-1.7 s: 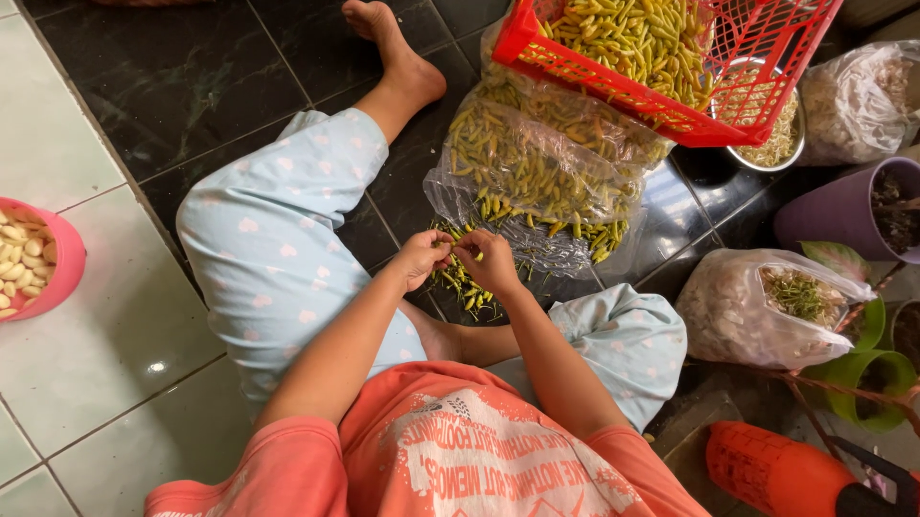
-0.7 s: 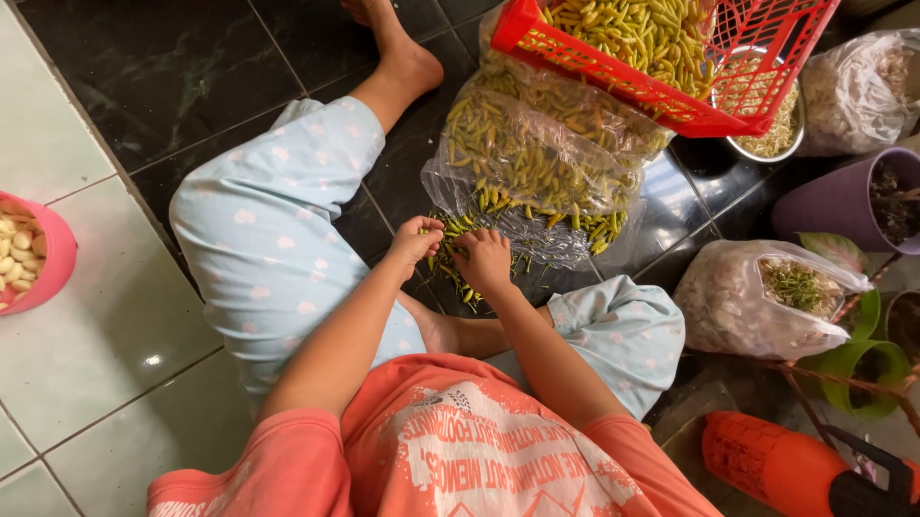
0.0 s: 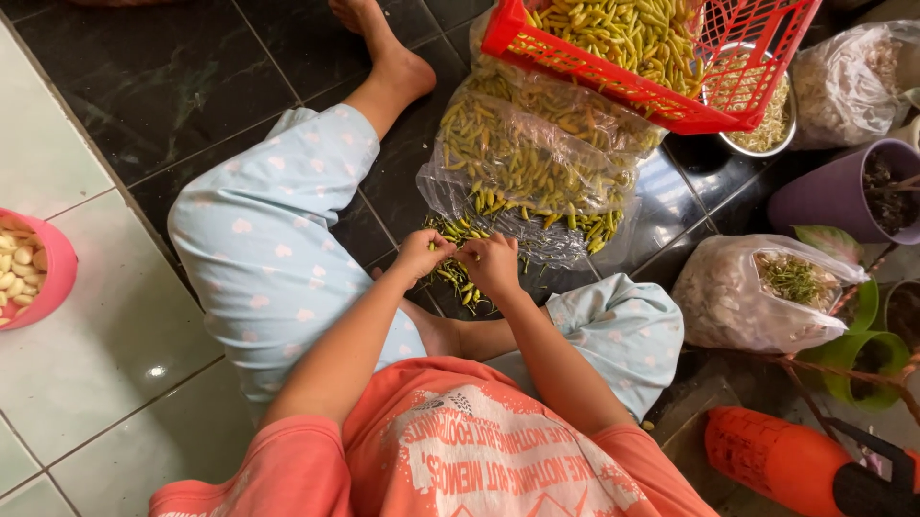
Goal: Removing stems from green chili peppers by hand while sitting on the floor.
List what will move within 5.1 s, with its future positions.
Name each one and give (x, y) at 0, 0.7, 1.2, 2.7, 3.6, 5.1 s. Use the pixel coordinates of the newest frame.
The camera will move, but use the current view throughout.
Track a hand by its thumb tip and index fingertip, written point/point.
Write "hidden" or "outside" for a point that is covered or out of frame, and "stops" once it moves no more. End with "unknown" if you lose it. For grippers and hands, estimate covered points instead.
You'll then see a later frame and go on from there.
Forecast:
left hand: (455, 247)/(447, 251) (440, 231)/(431, 235) (441, 237)/(436, 235) (449, 235)/(447, 236) (444, 236)/(450, 233) (428, 241)/(432, 234)
right hand: (457, 248)/(464, 255) (472, 257)/(475, 266) (459, 247)/(465, 249) (447, 245)/(458, 235) (467, 240)/(462, 234) (456, 261)/(457, 258)

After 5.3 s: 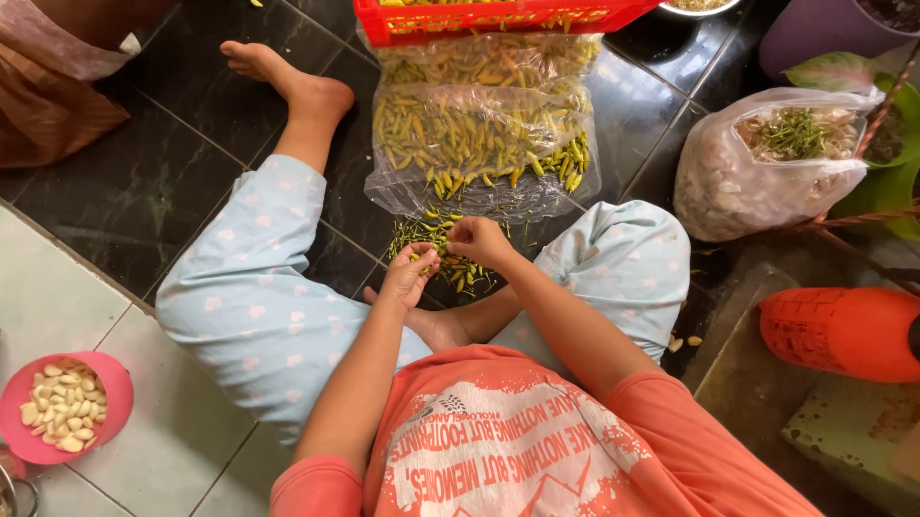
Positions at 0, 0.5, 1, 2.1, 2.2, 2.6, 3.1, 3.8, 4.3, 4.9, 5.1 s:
handful of green chili peppers: (423, 263) (420, 261) (420, 249) (419, 256) (413, 250) (441, 113) hidden hidden hidden hidden hidden
handful of green chili peppers: hidden hidden hidden hidden hidden hidden hidden hidden (434, 252) (413, 255) (422, 261)
left hand: (434, 251)/(429, 244) (420, 237)/(423, 243) (442, 244)/(436, 238) (440, 256)/(435, 246) (428, 247)/(427, 238) (407, 86)/(435, 85) (431, 212)/(436, 211) (439, 250)/(438, 251) (441, 251)/(438, 246) (413, 249)/(411, 243) (429, 248)/(427, 247)
right hand: (450, 252)/(452, 239) (443, 239)/(444, 238) (444, 234)/(445, 241) (441, 244)/(442, 244) (447, 236)/(452, 240) (469, 222)/(471, 213) (469, 231)/(465, 227) (443, 254)/(440, 251) (441, 246)/(446, 247) (441, 273)/(436, 259) (438, 254)/(439, 254)

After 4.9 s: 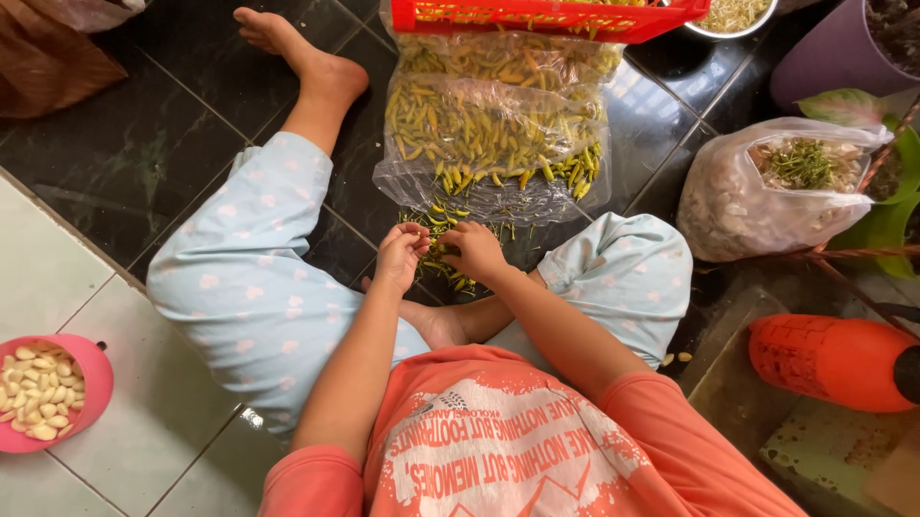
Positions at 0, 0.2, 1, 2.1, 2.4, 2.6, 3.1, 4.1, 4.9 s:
handful of green chili peppers: (417, 238) (427, 244) (408, 240) (411, 240) (413, 238) (410, 239) (411, 240) (439, 260) (428, 250)
left hand: (418, 232)/(416, 226) (434, 232)/(432, 231) (402, 224)/(415, 232) (420, 225)/(416, 231) (432, 236)/(429, 234) (428, 234)/(427, 231) (413, 224)/(415, 223) (435, 268)/(439, 262) (435, 237)/(433, 234)
right hand: (446, 259)/(442, 243) (445, 239)/(445, 239) (445, 252)/(444, 245) (429, 256)/(436, 255) (438, 242)/(437, 233) (441, 243)/(445, 238) (435, 258)/(437, 256) (458, 245)/(458, 242) (462, 236)/(461, 228)

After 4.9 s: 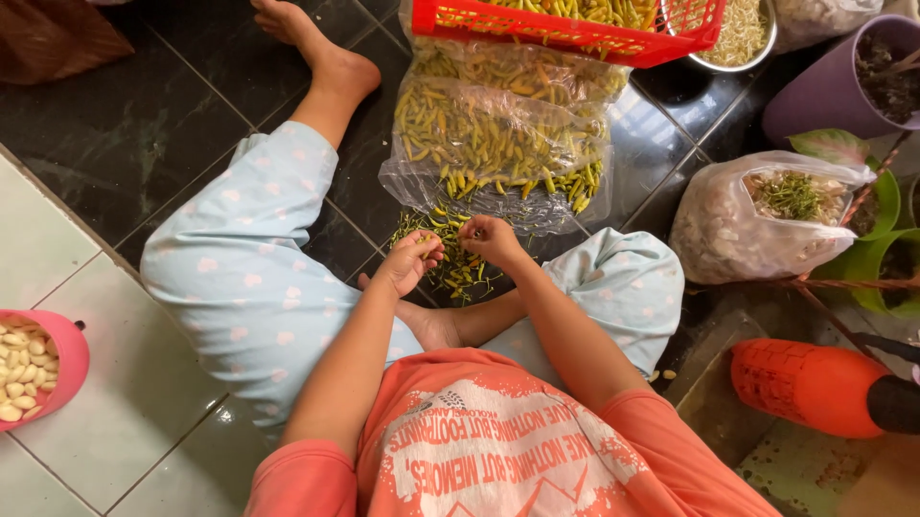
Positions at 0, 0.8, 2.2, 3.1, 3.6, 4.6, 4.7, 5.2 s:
left hand: (436, 240)/(435, 236) (438, 237)/(436, 230) (428, 225)/(434, 224) (456, 248)/(445, 241) (442, 254)/(446, 247) (440, 231)/(441, 225) (430, 224)/(435, 220) (448, 234)/(446, 232)
right hand: (462, 241)/(461, 233) (442, 241)/(447, 237) (451, 264)/(458, 254) (451, 235)/(452, 240) (461, 245)/(462, 238) (474, 253)/(466, 246) (470, 273)/(466, 265) (451, 236)/(453, 234)

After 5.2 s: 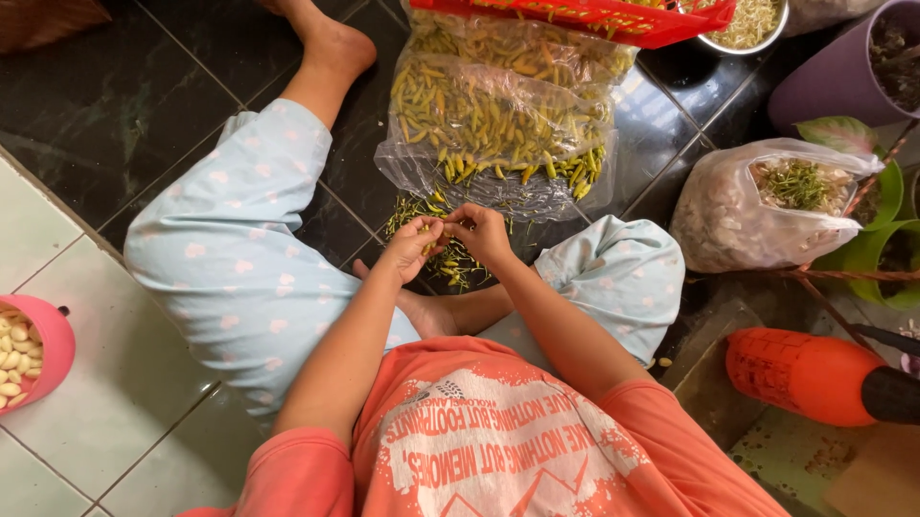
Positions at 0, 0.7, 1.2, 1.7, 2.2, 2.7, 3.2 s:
left hand: (443, 223)/(441, 221) (446, 234)/(441, 226) (443, 229)/(443, 227) (448, 235)/(444, 228) (425, 221)/(426, 216) (418, 213)/(428, 218) (410, 213)/(426, 218)
right hand: (446, 225)/(449, 223) (450, 222)/(450, 227) (445, 223)/(449, 223) (448, 222)/(450, 229) (476, 227)/(471, 217) (451, 230)/(451, 222) (445, 271)/(443, 260)

